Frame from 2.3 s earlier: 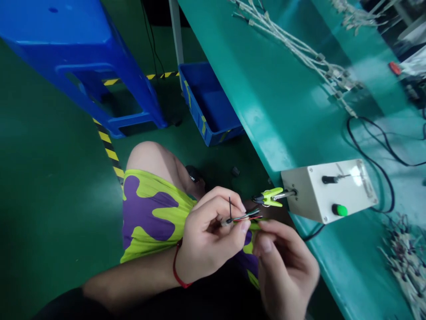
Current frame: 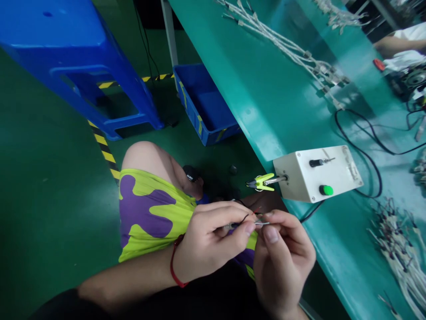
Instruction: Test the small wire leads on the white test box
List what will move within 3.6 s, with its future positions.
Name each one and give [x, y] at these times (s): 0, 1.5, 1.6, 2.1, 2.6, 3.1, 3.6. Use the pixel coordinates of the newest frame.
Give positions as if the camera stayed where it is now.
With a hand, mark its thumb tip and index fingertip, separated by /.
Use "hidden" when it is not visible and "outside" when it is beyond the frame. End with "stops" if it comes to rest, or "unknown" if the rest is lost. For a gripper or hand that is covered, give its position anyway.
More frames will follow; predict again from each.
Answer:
cable with thin colored wire leads: [244, 224] [242, 218] [243, 218] [243, 221] [246, 226] [253, 234] [258, 239]
left hand: [266, 229]/[265, 221] [250, 223]/[251, 229] [250, 222]/[250, 230] [251, 226]/[256, 231] [251, 231]/[279, 227] [248, 234]/[264, 241] [245, 246]/[257, 259]
right hand: [264, 227]/[269, 218] [264, 217]/[264, 211] [259, 220]/[260, 213] [260, 220]/[261, 216] [260, 224]/[261, 221] [259, 228]/[257, 226] [273, 230]/[256, 225]

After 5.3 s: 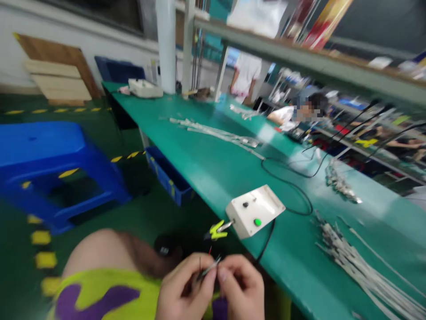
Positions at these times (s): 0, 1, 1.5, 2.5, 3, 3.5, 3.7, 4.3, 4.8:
cable with thin colored wire leads: [208, 269] [191, 241] [193, 242] [195, 243] [194, 244] [194, 246] [193, 247] [196, 267] [201, 280]
left hand: [217, 270]/[217, 279] [199, 238]/[200, 236] [200, 243]/[198, 239] [201, 243]/[201, 239] [200, 243]/[200, 243] [199, 244]/[200, 246] [199, 244]/[200, 246] [201, 266]/[198, 266] [208, 278]/[205, 281]
right hand: [219, 270]/[218, 277] [226, 233]/[224, 222] [227, 229]/[225, 225] [227, 228]/[223, 223] [219, 262]/[223, 255] [242, 232]/[265, 219] [244, 231]/[263, 219] [216, 270]/[216, 256] [216, 273]/[216, 272]

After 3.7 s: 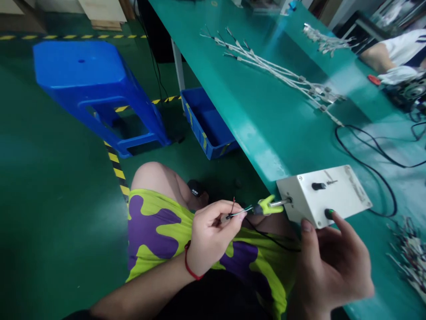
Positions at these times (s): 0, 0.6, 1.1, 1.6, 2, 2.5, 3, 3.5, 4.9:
cable with thin colored wire leads: [234, 214] [237, 238] [246, 258] [248, 264] [250, 263] [230, 219] [232, 212] [235, 212] [236, 214]
left hand: [241, 213]/[241, 216] [245, 241]/[245, 244] [254, 259]/[254, 266] [258, 265]/[259, 271] [259, 263]/[260, 268] [239, 219]/[239, 219] [242, 214]/[239, 213] [243, 216]/[241, 214] [246, 217]/[245, 214]
right hand: [303, 220]/[340, 215] [259, 247]/[260, 233] [266, 260]/[267, 259] [281, 263]/[276, 262] [277, 264]/[274, 266] [271, 212]/[269, 198] [276, 211]/[268, 195] [274, 209]/[269, 196] [310, 222]/[346, 216]

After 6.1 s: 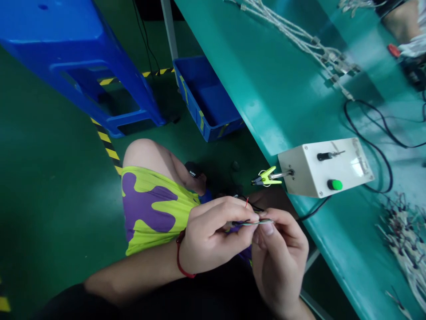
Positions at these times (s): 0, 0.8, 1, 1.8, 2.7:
cable with thin colored wire leads: [248, 223] [247, 221] [239, 208] [220, 186] [232, 184]
left hand: [251, 226]/[259, 224] [262, 227]/[257, 233] [253, 212]/[250, 215] [236, 187]/[234, 187] [244, 186]/[240, 188]
right hand: [262, 223]/[263, 217] [264, 217]/[259, 211] [260, 215]/[256, 215] [260, 187]/[253, 180] [279, 177]/[266, 175]

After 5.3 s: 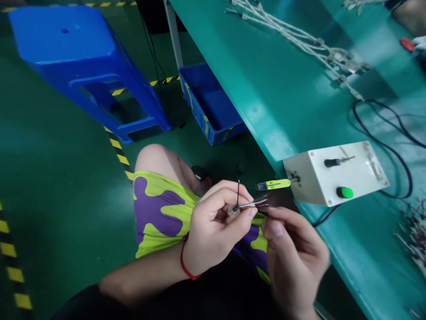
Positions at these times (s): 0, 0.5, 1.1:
cable with thin colored wire leads: [242, 206] [249, 215] [236, 192]
left hand: [253, 211]/[249, 213] [260, 222]/[258, 221] [247, 195]/[246, 194]
right hand: [268, 227]/[271, 213] [268, 217]/[267, 216] [296, 185]/[265, 173]

